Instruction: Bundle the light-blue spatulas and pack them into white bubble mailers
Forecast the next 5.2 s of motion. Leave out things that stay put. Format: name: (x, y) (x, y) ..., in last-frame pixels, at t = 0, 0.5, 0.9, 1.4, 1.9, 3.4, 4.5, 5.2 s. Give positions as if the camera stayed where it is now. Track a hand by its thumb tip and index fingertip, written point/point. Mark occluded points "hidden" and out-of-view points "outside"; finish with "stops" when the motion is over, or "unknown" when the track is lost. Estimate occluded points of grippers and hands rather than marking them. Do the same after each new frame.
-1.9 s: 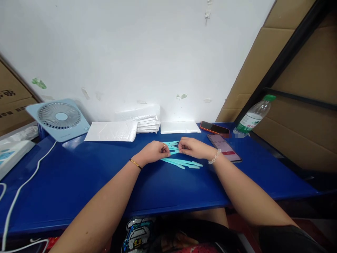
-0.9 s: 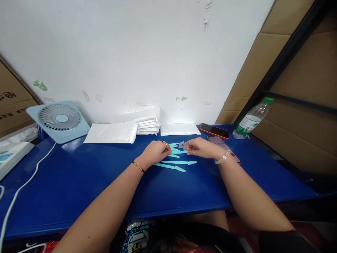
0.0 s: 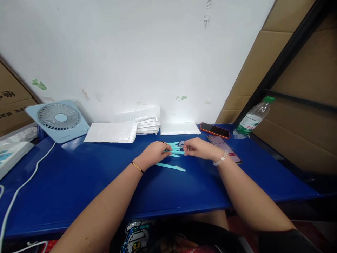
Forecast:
left hand: (171, 153)/(170, 155) (169, 167)/(167, 164) (164, 153)/(162, 154) (161, 140)/(160, 146) (163, 144)/(161, 148) (162, 145)/(161, 149) (164, 153)/(162, 154) (165, 146)/(163, 148)
right hand: (186, 154)/(187, 154) (185, 154)/(186, 155) (182, 152)/(183, 154) (184, 138)/(182, 137) (181, 136)/(182, 140) (188, 137)/(188, 140) (192, 143)/(192, 144) (183, 135)/(185, 139)

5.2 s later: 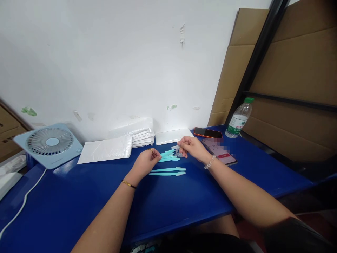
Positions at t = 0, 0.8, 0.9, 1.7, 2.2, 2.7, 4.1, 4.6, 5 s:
left hand: (161, 157)/(160, 159) (159, 161)/(159, 161) (159, 162)/(159, 162) (159, 163)/(158, 164) (159, 163)/(158, 164) (164, 167)/(163, 168) (162, 158)/(160, 160) (159, 158)/(160, 155) (159, 158)/(158, 159)
right hand: (177, 143)/(180, 147) (184, 157)/(185, 157) (185, 158)/(186, 158) (185, 159)/(185, 160) (185, 159)/(185, 160) (182, 161)/(182, 161) (175, 148)/(176, 150) (203, 152)/(201, 150) (193, 151)/(194, 150)

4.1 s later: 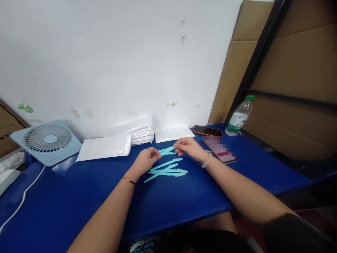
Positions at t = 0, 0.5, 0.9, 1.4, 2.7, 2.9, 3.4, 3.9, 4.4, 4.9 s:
right hand: (174, 145)/(176, 148) (202, 150)/(200, 148) (193, 149)/(193, 148) (180, 140)/(181, 139) (180, 140)/(182, 142) (179, 141)/(181, 143) (180, 142)/(181, 144) (185, 145)/(185, 148) (179, 150)/(178, 150) (176, 152)/(175, 152)

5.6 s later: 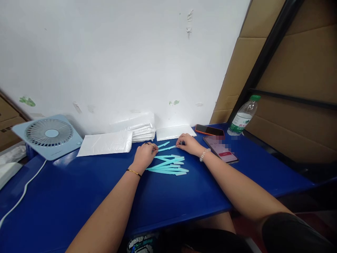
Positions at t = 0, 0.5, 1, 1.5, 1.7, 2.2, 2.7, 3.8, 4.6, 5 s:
bunch of light-blue spatulas: (168, 166) (168, 166) (168, 166) (168, 166) (168, 166) (168, 166) (176, 181) (182, 174) (184, 152) (195, 127)
white bubble mailer: (105, 143) (105, 143) (105, 143) (105, 143) (105, 143) (105, 143) (105, 143) (105, 143) (98, 149) (146, 157)
left hand: (157, 151)/(157, 151) (156, 150)/(155, 147) (154, 151)/(154, 151) (157, 153)/(157, 153) (157, 153)/(157, 154) (160, 154)/(160, 153) (168, 180)/(168, 175) (196, 175)/(187, 179) (118, 150)/(119, 138) (159, 152)/(151, 124)
right hand: (177, 146)/(177, 147) (179, 141)/(180, 140) (181, 147)/(179, 147) (174, 150)/(173, 150) (175, 151)/(172, 150) (172, 152)/(170, 149) (180, 178)/(176, 174) (181, 178)/(165, 157) (172, 148)/(170, 148) (170, 131)/(173, 131)

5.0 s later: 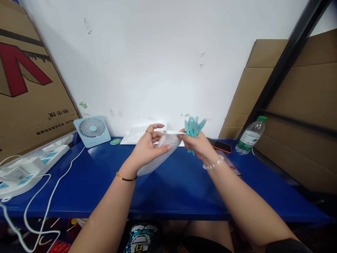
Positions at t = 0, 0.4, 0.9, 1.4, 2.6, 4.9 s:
bunch of light-blue spatulas: (193, 132) (195, 131) (227, 99) (182, 126) hidden (179, 151)
white bubble mailer: (160, 151) (167, 158) (172, 151) (173, 160) (173, 133) (142, 116)
left hand: (169, 147)/(166, 129) (169, 156)/(184, 154) (175, 156)/(185, 144) (174, 161)/(187, 146) (169, 143)/(175, 143) (146, 109)/(146, 107)
right hand: (178, 135)/(181, 136) (181, 133)/(190, 137) (217, 85)/(206, 101) (170, 125)/(169, 128) (193, 121)/(192, 124) (186, 141)/(187, 146)

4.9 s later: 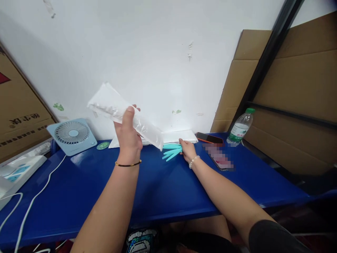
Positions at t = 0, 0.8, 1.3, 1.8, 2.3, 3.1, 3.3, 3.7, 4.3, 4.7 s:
bunch of light-blue spatulas: (173, 150) (178, 159) (179, 156) (177, 157) (175, 163) (172, 172) stops
white bubble mailer: (126, 117) (123, 164) stops
water bottle with green cap: (240, 128) (240, 128) (232, 124) (227, 121) (224, 120) stops
left hand: (131, 109)/(131, 106) (179, 159)/(174, 150) (173, 160)/(178, 154) (174, 163)/(177, 154) (170, 162)/(171, 162) (168, 156)/(166, 155) (172, 165)/(170, 165) (167, 157)/(166, 159) (167, 156)/(165, 151) (168, 158)/(167, 160)

